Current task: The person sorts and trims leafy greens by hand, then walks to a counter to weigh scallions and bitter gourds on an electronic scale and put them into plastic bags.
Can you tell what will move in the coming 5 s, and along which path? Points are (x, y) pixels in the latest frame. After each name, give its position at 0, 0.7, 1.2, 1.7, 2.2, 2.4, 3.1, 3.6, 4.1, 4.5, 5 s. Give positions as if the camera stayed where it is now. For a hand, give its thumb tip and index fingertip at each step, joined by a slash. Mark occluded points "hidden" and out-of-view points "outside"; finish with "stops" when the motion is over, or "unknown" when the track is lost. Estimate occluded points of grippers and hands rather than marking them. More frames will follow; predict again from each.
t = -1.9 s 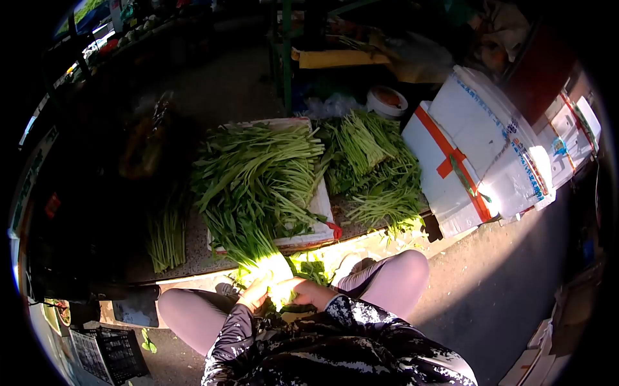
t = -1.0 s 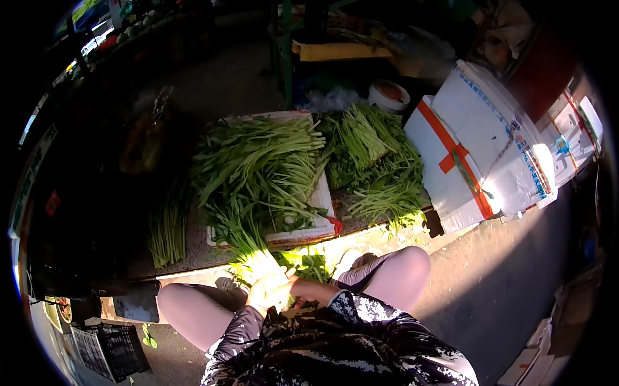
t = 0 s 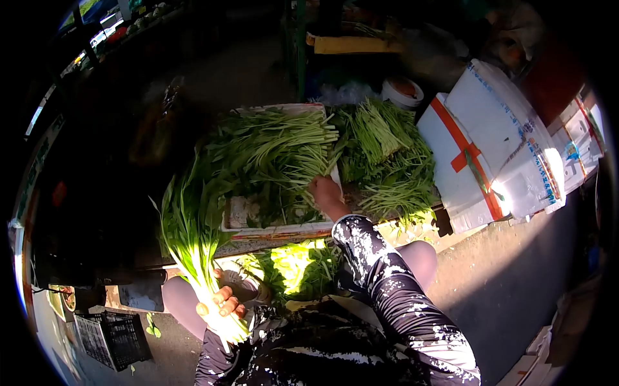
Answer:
large bunch of water spinach: (196, 253) (216, 225) (255, 203) (256, 201) (266, 214) (264, 212) (264, 209) (263, 208) (257, 209) (252, 206) (232, 207)
small red-handled knife: (340, 212) (337, 205) (320, 254) (314, 242) (322, 242) (326, 255) (322, 235) (339, 247) (333, 249) (331, 247) (334, 253)
left hand: (207, 306)/(219, 270) (225, 232)/(232, 214) (278, 189)/(279, 188) (296, 196)/(297, 194) (304, 209)/(304, 208) (298, 205)/(298, 204) (295, 215)/(301, 214) (286, 210)/(293, 207) (278, 210)/(283, 205) (275, 209)/(282, 205) (256, 219)/(263, 213)
right hand: (311, 184)/(314, 182) (341, 210)/(344, 210) (306, 253)/(305, 250) (304, 242)/(309, 227) (315, 245)/(316, 239) (320, 250)/(323, 251) (316, 217)/(317, 225) (339, 228)/(345, 241) (336, 225)/(338, 240) (326, 235)/(334, 242) (331, 232)/(343, 247)

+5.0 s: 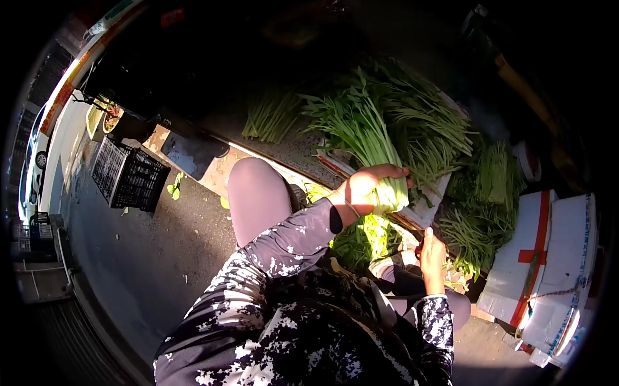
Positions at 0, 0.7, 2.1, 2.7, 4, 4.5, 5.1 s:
large bunch of water spinach: (369, 140) (301, 71) (286, 117) stops
small red-handled knife: (418, 248) (376, 251) hidden (433, 223) stops
small bunch of water spinach: hidden hidden (398, 159) (380, 124) (373, 186) (368, 192) (359, 175)
left hand: (396, 171)/(404, 170) (298, 100)/(308, 95) (391, 192)/(392, 190) (386, 160)/(387, 161) (368, 219)/(371, 221) (371, 226)/(375, 226) (365, 213)/(367, 208)
right hand: (429, 229)/(422, 248) (389, 241)/(385, 261) (420, 204)/(422, 200) (414, 180)/(422, 175) (379, 232)/(371, 232) (365, 237)/(379, 238) (371, 250)/(375, 249)

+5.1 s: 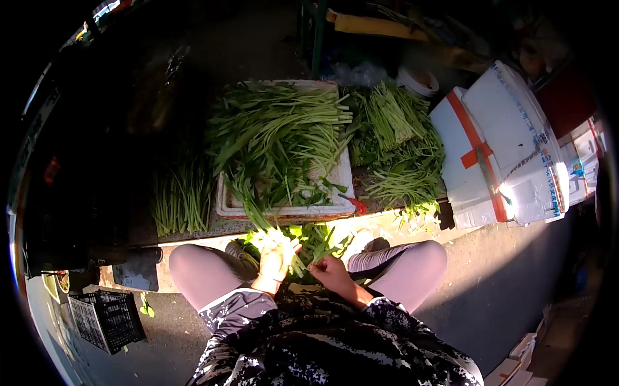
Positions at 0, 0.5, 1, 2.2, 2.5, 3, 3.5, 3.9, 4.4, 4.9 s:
small bunch of water spinach: (258, 214) (217, 176) (225, 183) (234, 188) (251, 195) (247, 199) (245, 196) (248, 201) (248, 195) (239, 180)
left hand: (285, 241)/(284, 236) (240, 208)/(241, 201) (251, 202)/(250, 209) (262, 203)/(258, 199) (275, 210)/(274, 208) (269, 215)/(270, 208) (271, 217)/(269, 210) (270, 215)/(267, 212) (268, 211)/(267, 206) (267, 203)/(263, 197)
right hand: (311, 267)/(315, 264) (296, 208)/(302, 203) (287, 197)/(294, 196) (309, 186)/(315, 180) (283, 230)/(290, 224) (276, 225)/(280, 225) (277, 209)/(282, 213) (296, 180)/(304, 179) (289, 199)/(293, 195) (322, 165)/(326, 171)

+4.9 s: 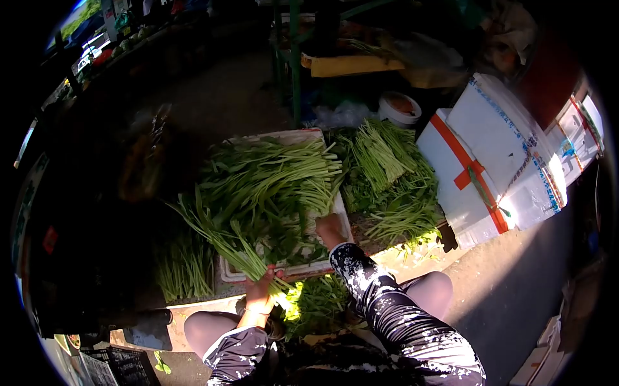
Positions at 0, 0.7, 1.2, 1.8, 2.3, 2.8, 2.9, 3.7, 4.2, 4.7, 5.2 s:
small bunch of water spinach: (239, 251) (255, 260) (266, 257) (257, 255) (266, 265) (269, 269) (268, 269) (277, 269) (269, 270) (277, 272) (281, 272)
left hand: (270, 271)/(265, 265) (277, 269)/(275, 264) (293, 276)/(286, 265) (286, 276)/(276, 266) (296, 288)/(287, 281) (294, 289)/(299, 288) (294, 290)/(299, 288) (302, 297)/(309, 294) (297, 292)/(297, 288) (300, 294)/(302, 294) (310, 296)/(314, 294)
right hand: (319, 219)/(323, 224) (339, 237)/(337, 238) (299, 289)/(304, 284) (307, 303)/(310, 305) (311, 302)/(311, 300) (312, 313)/(309, 313) (313, 311)/(309, 311) (321, 291)/(320, 296) (328, 325)/(332, 311) (304, 319)/(304, 321) (309, 318)/(313, 307)

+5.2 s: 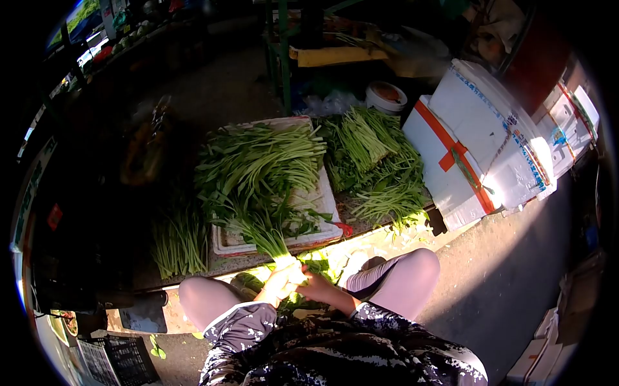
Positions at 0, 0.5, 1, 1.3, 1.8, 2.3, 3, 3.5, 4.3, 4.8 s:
small red-handled knife: (341, 227) (341, 227) (341, 227) (341, 227) (337, 220) (332, 214) (307, 240) (306, 235) (310, 232) (302, 266)
small bunch of water spinach: (268, 240) (265, 240) (259, 249) (253, 250) (248, 251) (227, 253) (238, 241) (234, 248) (252, 252) (253, 271)
left hand: (295, 263)/(299, 261) (297, 266)/(299, 262) (300, 255)/(298, 257) (298, 254)/(297, 254) (295, 262)/(296, 263) (277, 245)/(275, 242) (265, 219)/(267, 215) (279, 228)/(278, 225) (302, 246)/(288, 225) (270, 260)/(283, 262)
right hand: (294, 285)/(299, 277) (301, 279)/(305, 280) (325, 256)/(309, 261) (326, 244)/(309, 249) (326, 221)/(332, 213) (335, 223)/(336, 223) (313, 240)/(301, 235) (310, 235)/(301, 233) (311, 241)/(308, 225) (305, 275)/(307, 272)

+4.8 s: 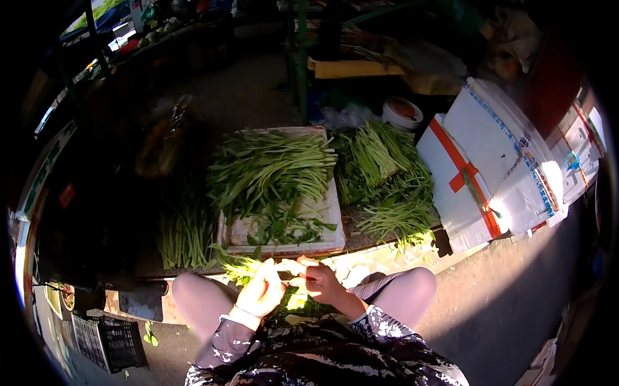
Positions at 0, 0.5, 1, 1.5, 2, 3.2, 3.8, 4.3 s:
small red-handled knife: (295, 271) (319, 261) (310, 304) (310, 269) (311, 231) (330, 225) stops
small bunch of water spinach: (248, 270) (219, 255) (153, 241) (180, 222) (182, 228) (175, 220) stops
left hand: (266, 262)/(277, 266) (254, 257)/(261, 260) (171, 249)/(173, 249) (185, 240)/(183, 243) (180, 243)/(174, 237) (278, 233)/(274, 219) (279, 227)/(276, 214) (281, 230)/(278, 215)
right hand: (298, 280)/(299, 277) (318, 269)/(316, 254) (309, 310)/(312, 294) (314, 304)/(319, 297) (313, 236)/(317, 237) (317, 173)/(314, 172) (308, 163)/(306, 157) (305, 160)/(307, 154)

